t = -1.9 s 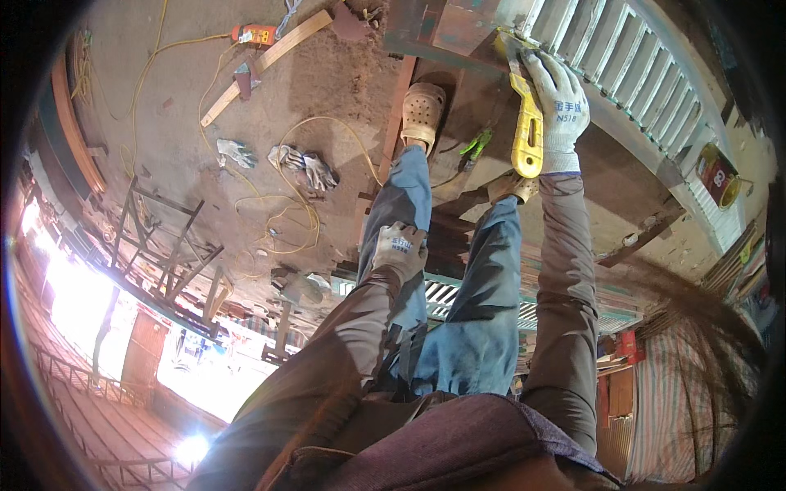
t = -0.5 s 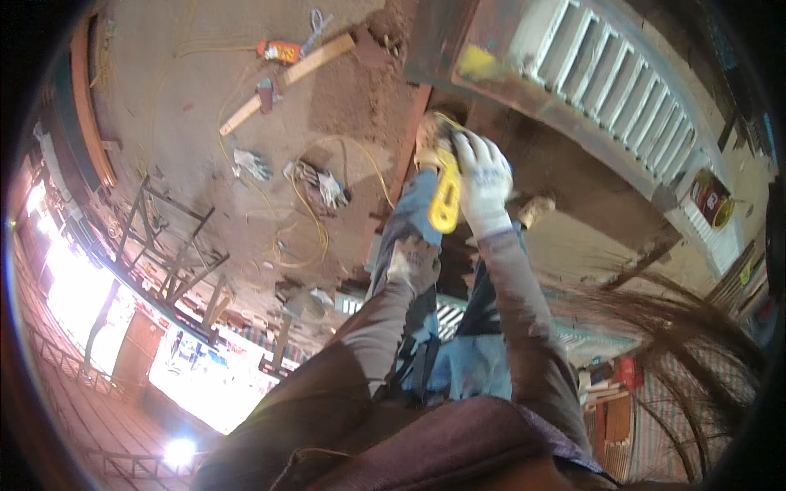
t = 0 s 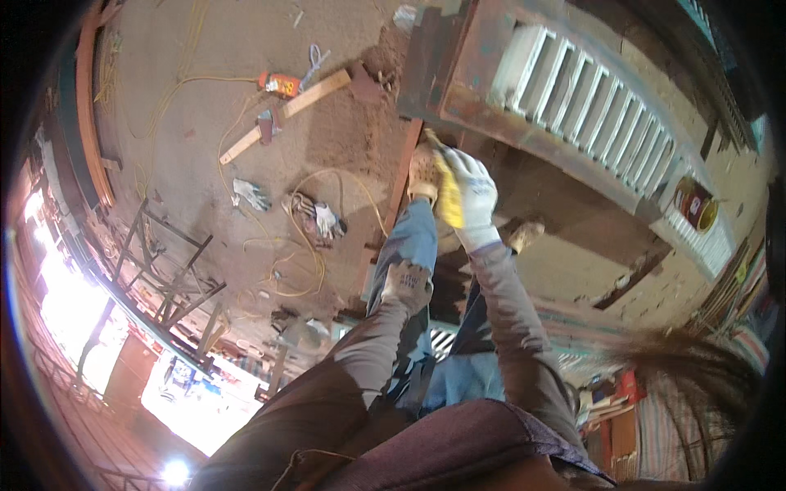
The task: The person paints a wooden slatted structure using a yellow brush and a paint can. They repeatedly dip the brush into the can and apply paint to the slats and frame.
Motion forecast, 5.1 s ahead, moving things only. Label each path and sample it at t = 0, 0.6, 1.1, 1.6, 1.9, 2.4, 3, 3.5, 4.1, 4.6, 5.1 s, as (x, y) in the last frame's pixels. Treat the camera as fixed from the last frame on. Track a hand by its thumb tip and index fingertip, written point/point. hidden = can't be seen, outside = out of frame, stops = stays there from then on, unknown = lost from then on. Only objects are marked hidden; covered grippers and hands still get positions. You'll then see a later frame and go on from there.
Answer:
yellow-handled putty knife: (443, 176) outside (553, 36) (484, 83) (451, 201) (497, 8) (516, 25) (496, 98) (449, 210) (444, 202) (576, 303)
left hand: (427, 282)/(423, 275) (427, 275)/(425, 269) (430, 274)/(429, 267) (435, 282)/(434, 274) (441, 286)/(438, 276) (438, 282)/(437, 274) (433, 280)/(432, 271) (429, 272)/(430, 263) (432, 278)/(431, 269) (426, 272)/(424, 262) (468, 260)/(462, 250)
right hand: (446, 172)/(446, 149) (511, 11)/(525, 4) (535, 33)/(537, 23) (499, 81)/(488, 55) (460, 194)/(456, 173) (516, 9)/outside (522, 25)/(514, 2) (494, 92)/(497, 64) (454, 196)/(451, 173) (455, 195)/(451, 175) (572, 303)/(573, 293)

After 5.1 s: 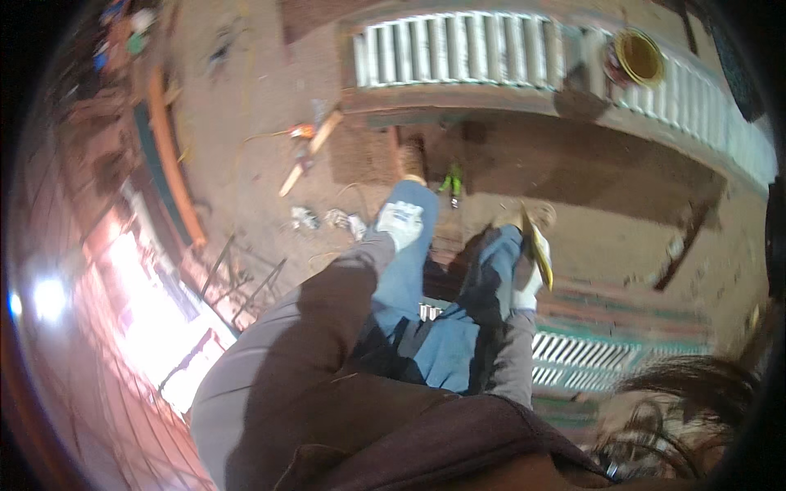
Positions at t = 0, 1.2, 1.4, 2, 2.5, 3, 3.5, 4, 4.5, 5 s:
yellow-handled putty knife: (536, 243) (351, 140) (356, 161) (339, 131) (318, 131) (389, 158) (443, 201) (520, 253) (600, 305) (647, 317)
left hand: (417, 224)/(415, 219) (389, 246)/(390, 245) (389, 237)/(389, 235) (388, 244)/(388, 242) (372, 239)/(380, 235) (334, 122)/(336, 101) (351, 81)/(368, 79) (318, 122)/(329, 104) (581, 282)/(595, 238) (633, 284)/(656, 258)
right hand: (526, 243)/(528, 232) (363, 134)/(363, 118) (365, 155)/(367, 134) (348, 138)/(355, 115) (327, 132)/(330, 111) (383, 166)/(386, 147) (433, 201)/(440, 191) (500, 253)/(509, 244) (588, 292)/(588, 281) (647, 300)/(648, 290)

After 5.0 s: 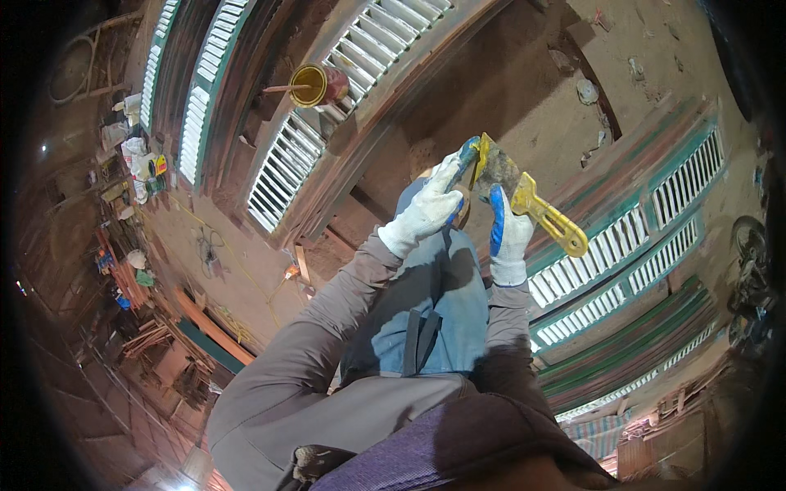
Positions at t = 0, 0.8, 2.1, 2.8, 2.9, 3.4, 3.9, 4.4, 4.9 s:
yellow-handled putty knife: (526, 198) (623, 113) outside outside outside outside outside outside outside
left hand: (454, 199)/(458, 158) (494, 121)/(486, 92) (497, 42)/(507, 43) (499, 28)/(507, 34) (500, 28)/(508, 34) unknown
right hand: (494, 190)/(502, 179) (605, 114)/(598, 110) outside outside outside outside outside outside outside

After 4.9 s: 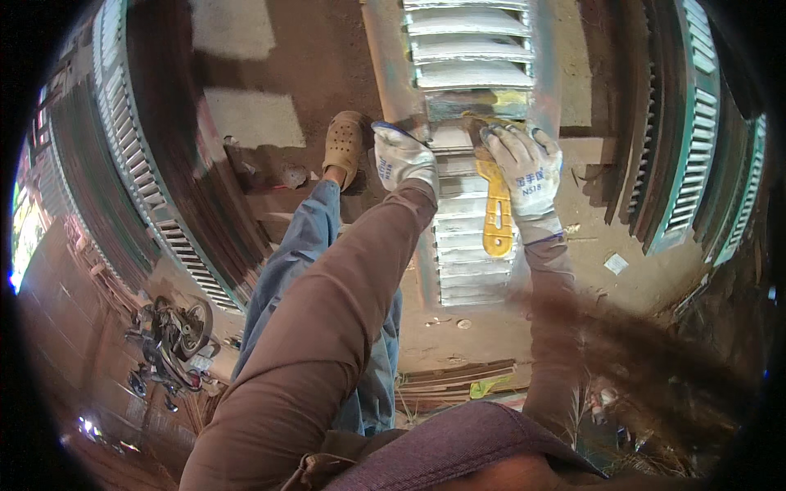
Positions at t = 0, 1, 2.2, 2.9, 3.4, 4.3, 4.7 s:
yellow-handled putty knife: (494, 179) (480, 169) (492, 156) (490, 174) (475, 176) (520, 198) (487, 172)
left hand: (386, 125)/(386, 129) (394, 125)/(397, 132) (392, 126)/(395, 130) (413, 141)/(411, 147) (405, 128)/(401, 133) (399, 132)/(401, 138) (402, 140)/(403, 145)
right hand: (498, 156)/(490, 136) (487, 148)/(475, 130) (501, 138)/(481, 125) (500, 159)/(497, 130) (489, 155)/(480, 128) (519, 170)/(511, 149) (489, 151)/(485, 126)

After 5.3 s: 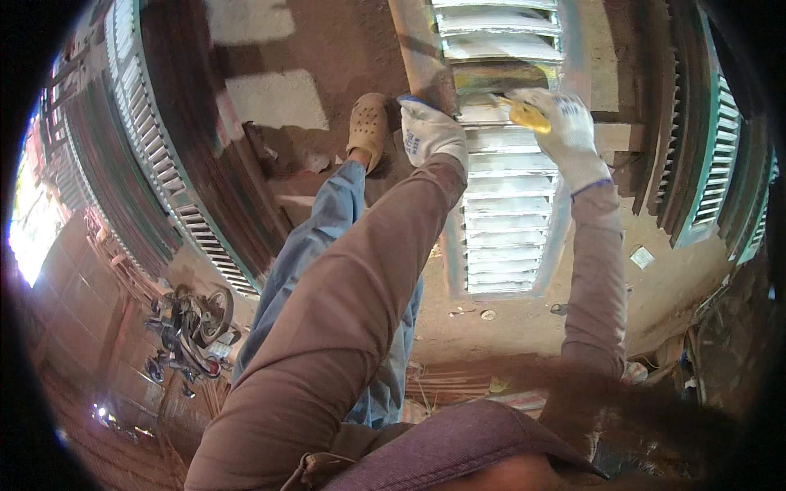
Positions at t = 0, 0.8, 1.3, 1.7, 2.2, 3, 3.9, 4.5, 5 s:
yellow-handled putty knife: (521, 113) (603, 215) (449, 336) (416, 341) (425, 351) (449, 365) (526, 324) hidden hidden
red paint can: hidden hidden hidden hidden (485, 175) (515, 248) stops
wooden stir stick: hidden hidden hidden hidden (502, 173) (507, 218) (460, 196) hidden hidden
left hand: (411, 101)/(410, 104) (374, 115)/(375, 105) unknown
right hand: (532, 114)/(523, 97) (569, 204)/(578, 185) (439, 326)/(439, 320) (403, 331)/(407, 324) (415, 341)/(413, 334) (441, 359)/(438, 354) (511, 319)/(519, 306) (477, 331)/(481, 321) (489, 375)/(492, 363)

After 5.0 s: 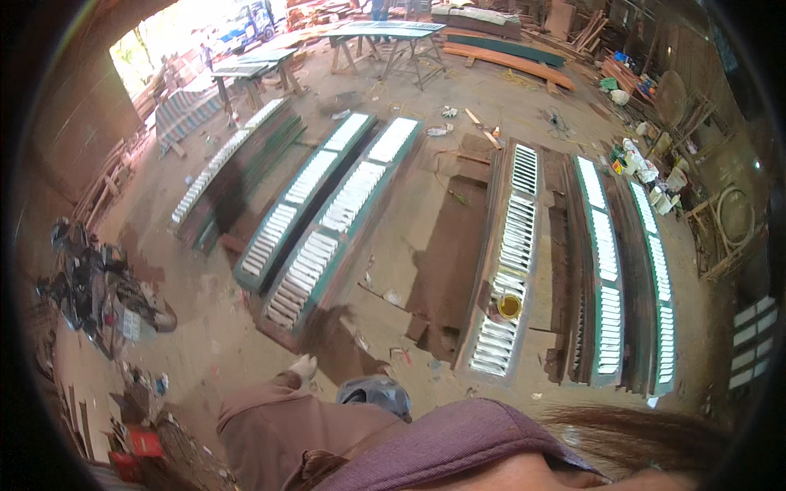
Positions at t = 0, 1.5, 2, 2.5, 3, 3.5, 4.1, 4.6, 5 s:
yellow-handled putty knife: hidden hidden (610, 353) (590, 375) (582, 381) (578, 335) (529, 316) (526, 321) (548, 307)
wooden stir stick: hidden hidden (499, 305) (504, 306) (488, 319) (493, 322) (512, 318) (514, 318) (488, 337)
left hand: (321, 365)/(317, 366) (475, 341)/(457, 339) (496, 326)/(470, 315) (501, 310)/(497, 307) (493, 314)/(486, 319) (489, 325)/(486, 329) (514, 317)/(511, 317) (519, 320)/(514, 317) (497, 349)/(481, 344)
right hand: (491, 393)/(491, 391) (602, 354)/(597, 353) (603, 355)/(597, 353) (582, 378)/(576, 379) (577, 383)/(572, 383) (569, 339)/(565, 337) (523, 316)/(522, 313) (520, 321)/(518, 318) (540, 317)/(538, 308)

